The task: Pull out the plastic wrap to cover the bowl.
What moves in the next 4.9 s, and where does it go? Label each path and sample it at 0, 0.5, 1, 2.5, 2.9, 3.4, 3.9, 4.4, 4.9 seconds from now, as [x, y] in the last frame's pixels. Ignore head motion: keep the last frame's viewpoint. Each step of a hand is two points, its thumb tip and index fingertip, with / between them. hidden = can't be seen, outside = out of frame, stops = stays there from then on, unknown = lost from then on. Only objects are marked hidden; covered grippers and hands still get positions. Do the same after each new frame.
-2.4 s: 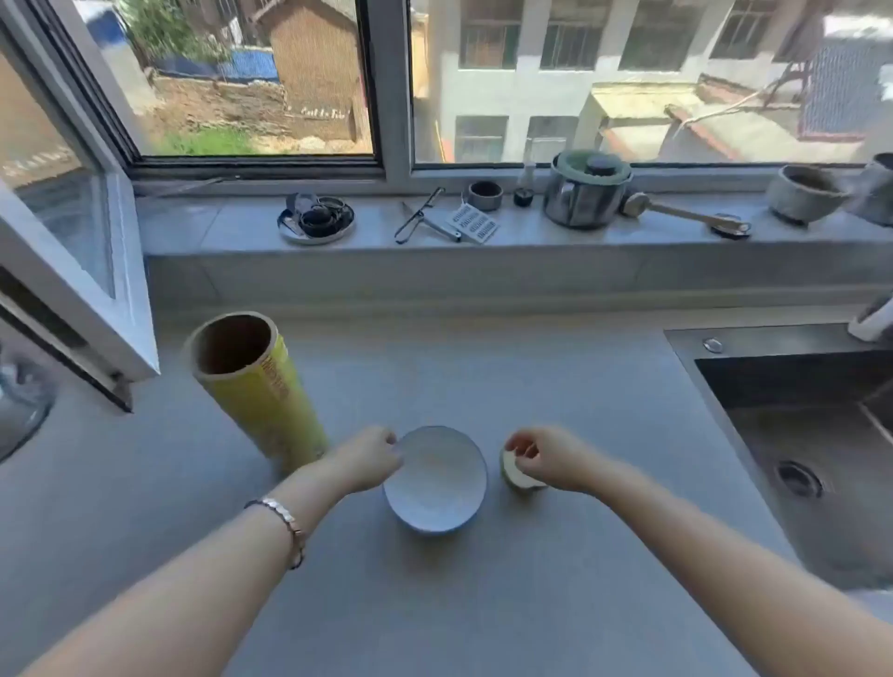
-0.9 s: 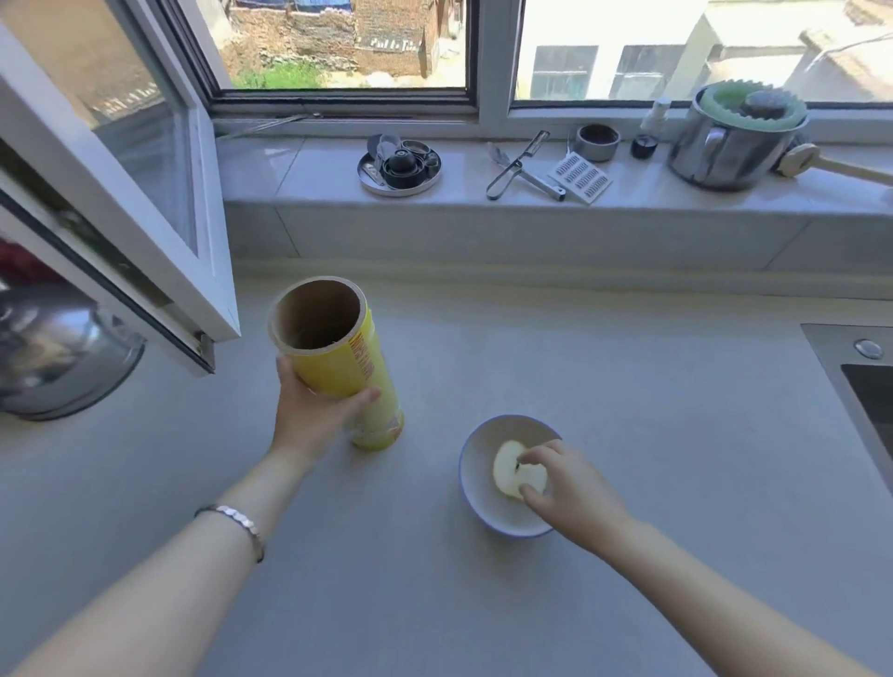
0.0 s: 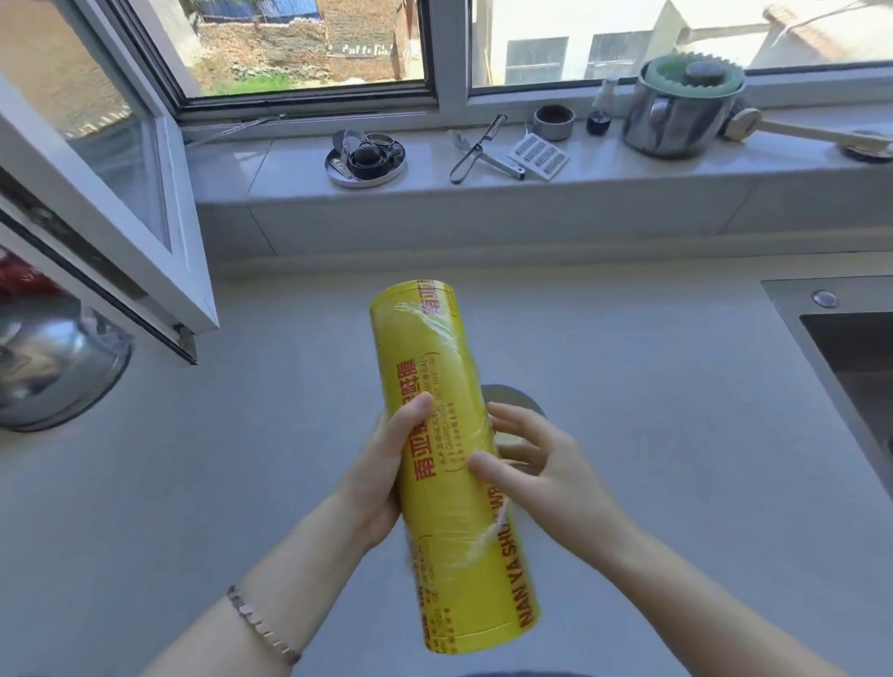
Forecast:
yellow plastic wrap roll: [452, 466] [446, 492] [412, 471] [447, 432] [455, 437] stops
clear plastic wrap sheet: hidden hidden hidden [535, 420] [518, 426] [524, 438] [517, 444] stops
left hand: [445, 400]/[464, 397] [441, 429]/[480, 425] [404, 406]/[438, 413] [500, 394]/[417, 335] [502, 401]/[422, 342] [506, 402]/[429, 342] [512, 409]/[433, 344] [511, 410]/[437, 343] [495, 402]/[429, 365]
right hand: [459, 456]/[473, 400] [481, 397]/[484, 405] [532, 373]/[531, 390] [585, 386]/[593, 395] [560, 405]/[565, 413] [559, 435]/[549, 460] [547, 469]/[554, 483] [549, 475]/[538, 469] [551, 431]/[547, 453]

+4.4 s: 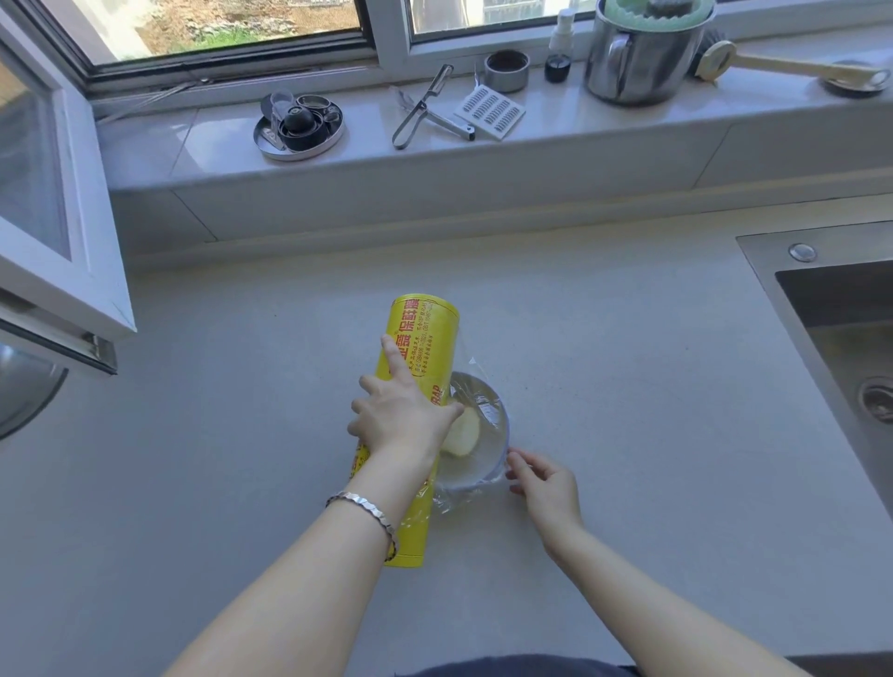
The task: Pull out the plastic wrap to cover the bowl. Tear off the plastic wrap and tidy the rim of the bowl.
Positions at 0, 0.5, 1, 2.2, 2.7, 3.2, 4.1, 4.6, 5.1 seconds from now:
yellow plastic wrap roll: [406, 430] [402, 431] [349, 448] [223, 398] stops
clear plastic wrap sheet: [472, 436] [466, 433] [444, 430] [452, 436] [456, 438] [463, 445] [457, 430] stops
left hand: [462, 400]/[378, 333] [443, 392]/[377, 355] [385, 420]/[327, 423] [379, 462]/[339, 480] [394, 439]/[389, 459] [400, 427]/[396, 440] [404, 415]/[410, 422] [430, 407]/[423, 420] [401, 392]/[412, 402]
right hand: [509, 461]/[498, 454] [509, 416]/[503, 441] [510, 414]/[503, 439] [508, 419]/[508, 446] [510, 430]/[502, 451] [497, 400]/[502, 401] [488, 360]/[483, 365] [450, 396]/[476, 390] [445, 363]/[465, 375]

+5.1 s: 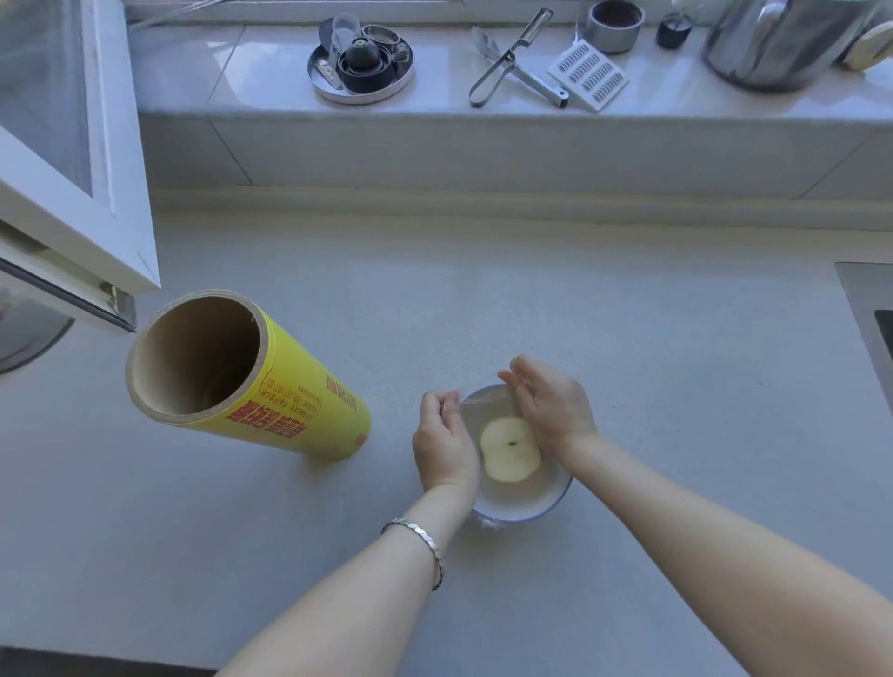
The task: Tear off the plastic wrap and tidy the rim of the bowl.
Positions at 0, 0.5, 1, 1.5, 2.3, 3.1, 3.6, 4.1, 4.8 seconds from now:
clear plastic wrap sheet: [507, 447] [506, 445] [503, 434] [498, 462] [523, 448] [511, 458] [524, 457] [506, 444] [510, 450]
left hand: [446, 393]/[458, 405] [441, 374]/[450, 389] [432, 372]/[444, 389] [454, 404]/[451, 394] [549, 522]/[503, 381] [547, 532]/[532, 387] [543, 524]/[527, 386] [565, 473]/[470, 377] [519, 525]/[511, 378]
right hand: [502, 369]/[517, 382] [515, 351]/[527, 365] [515, 348]/[523, 364] [514, 379]/[513, 397] [581, 377]/[576, 390] [562, 437]/[554, 450] [617, 418]/[612, 428] [594, 417]/[561, 435] [575, 403]/[565, 411]

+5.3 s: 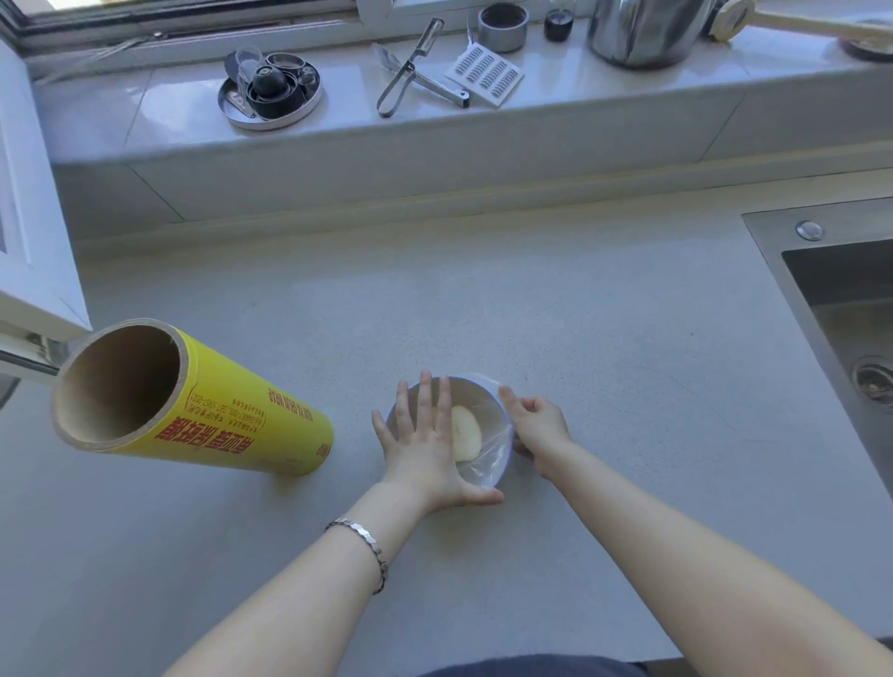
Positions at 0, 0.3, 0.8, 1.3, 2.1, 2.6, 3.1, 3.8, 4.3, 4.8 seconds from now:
left hand: [501, 493]/[435, 371] [506, 477]/[400, 382] [473, 504]/[433, 370] [478, 502]/[428, 371] [482, 498]/[427, 371] [498, 480]/[415, 364] [478, 495]/[437, 365] [498, 476]/[420, 366] [479, 488]/[458, 356] [485, 483]/[452, 355]
right hand: [506, 384]/[505, 408] [479, 394]/[505, 420] [494, 390]/[493, 403] [480, 393]/[491, 418] [501, 406]/[503, 413] [486, 404]/[493, 421] [528, 391]/[524, 404] [521, 403]/[504, 435] [515, 412]/[511, 426] [518, 408]/[517, 418]

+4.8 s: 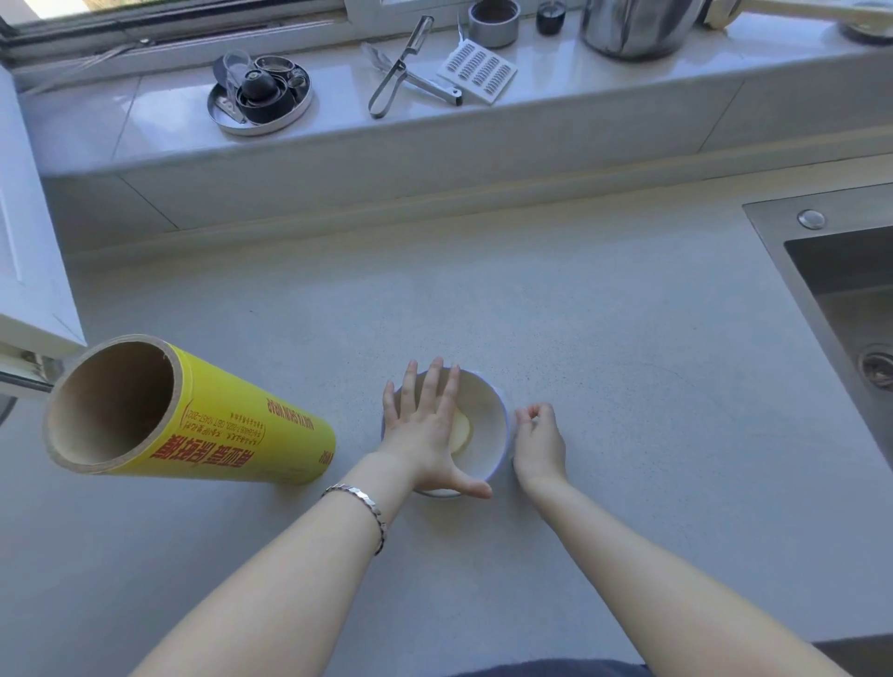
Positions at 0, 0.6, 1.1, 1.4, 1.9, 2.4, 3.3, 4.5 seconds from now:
apple half: [458, 430] [446, 448] [449, 506] [467, 521] [467, 518] [475, 525] [469, 512] [435, 552]
white bowl with blue rim: [448, 431] [454, 446] [461, 491] [467, 500] [471, 498] [470, 500] [476, 486] [448, 524]
clear plastic wrap sheet: [456, 431] [454, 443] [460, 484] [470, 497] [474, 495] [470, 500] [477, 478] [456, 514]
left hand: [490, 487]/[452, 358] [408, 369]/[418, 411] [446, 429]/[453, 440] [461, 452]/[460, 434] [471, 466]/[465, 419] [457, 452]/[465, 425] [450, 398]/[472, 416] [458, 486]/[461, 464]
right hand: [521, 409]/[521, 419] [502, 413]/[485, 410] [504, 427]/[489, 421] [463, 412]/[475, 429] [460, 411]/[477, 438] [473, 460]/[443, 428] [496, 428]/[476, 402] [482, 474]/[501, 491]

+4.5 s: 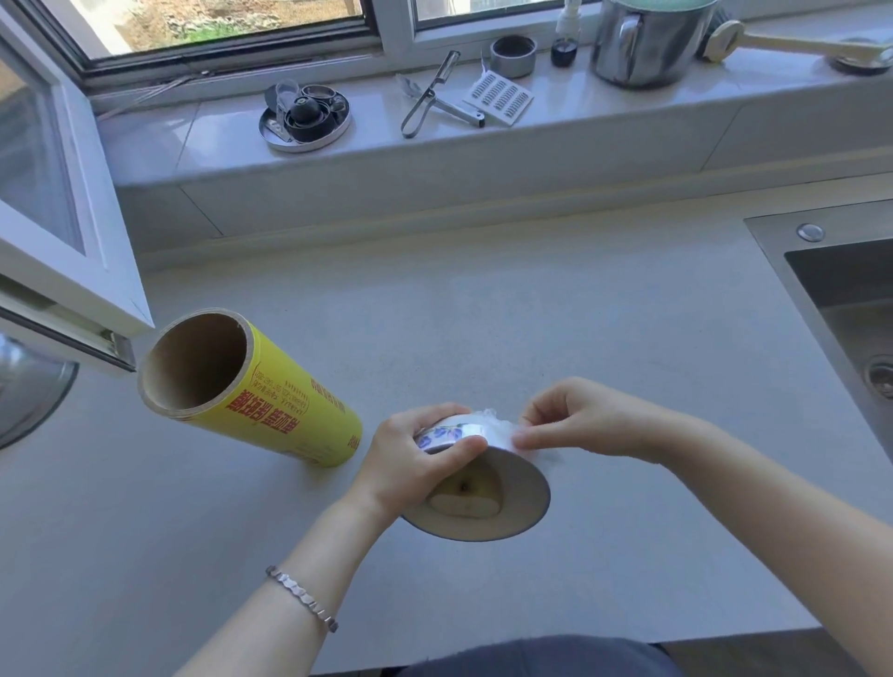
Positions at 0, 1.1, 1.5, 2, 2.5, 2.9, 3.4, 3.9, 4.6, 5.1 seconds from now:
apple half: [467, 493] [470, 506] [479, 510] [477, 510] [479, 498] [476, 501] [471, 500] [474, 502] [464, 505] [473, 514]
white bowl with blue rim: [476, 477] [481, 493] [496, 499] [498, 497] [499, 485] [497, 484] [490, 484] [494, 486] [485, 488] [494, 501]
clear plastic wrap sheet: [483, 470] [495, 479] [502, 492] [499, 496] [500, 482] [498, 481] [491, 481] [495, 483] [488, 485] [495, 499]
left hand: [486, 444]/[487, 427] [497, 456]/[501, 444] [499, 450]/[512, 439] [493, 457]/[503, 430] [491, 447]/[495, 412] [498, 456]/[498, 417] [487, 453]/[488, 415] [493, 461]/[492, 419] [490, 460]/[492, 417] [483, 449]/[498, 426]
right hand: [505, 438]/[523, 452] [545, 417]/[563, 417] [517, 395]/[529, 403] [498, 435]/[511, 437] [533, 402]/[538, 354] [501, 407]/[504, 427] [495, 403]/[498, 418] [506, 405]/[500, 435] [487, 401]/[505, 420] [503, 439]/[492, 438]

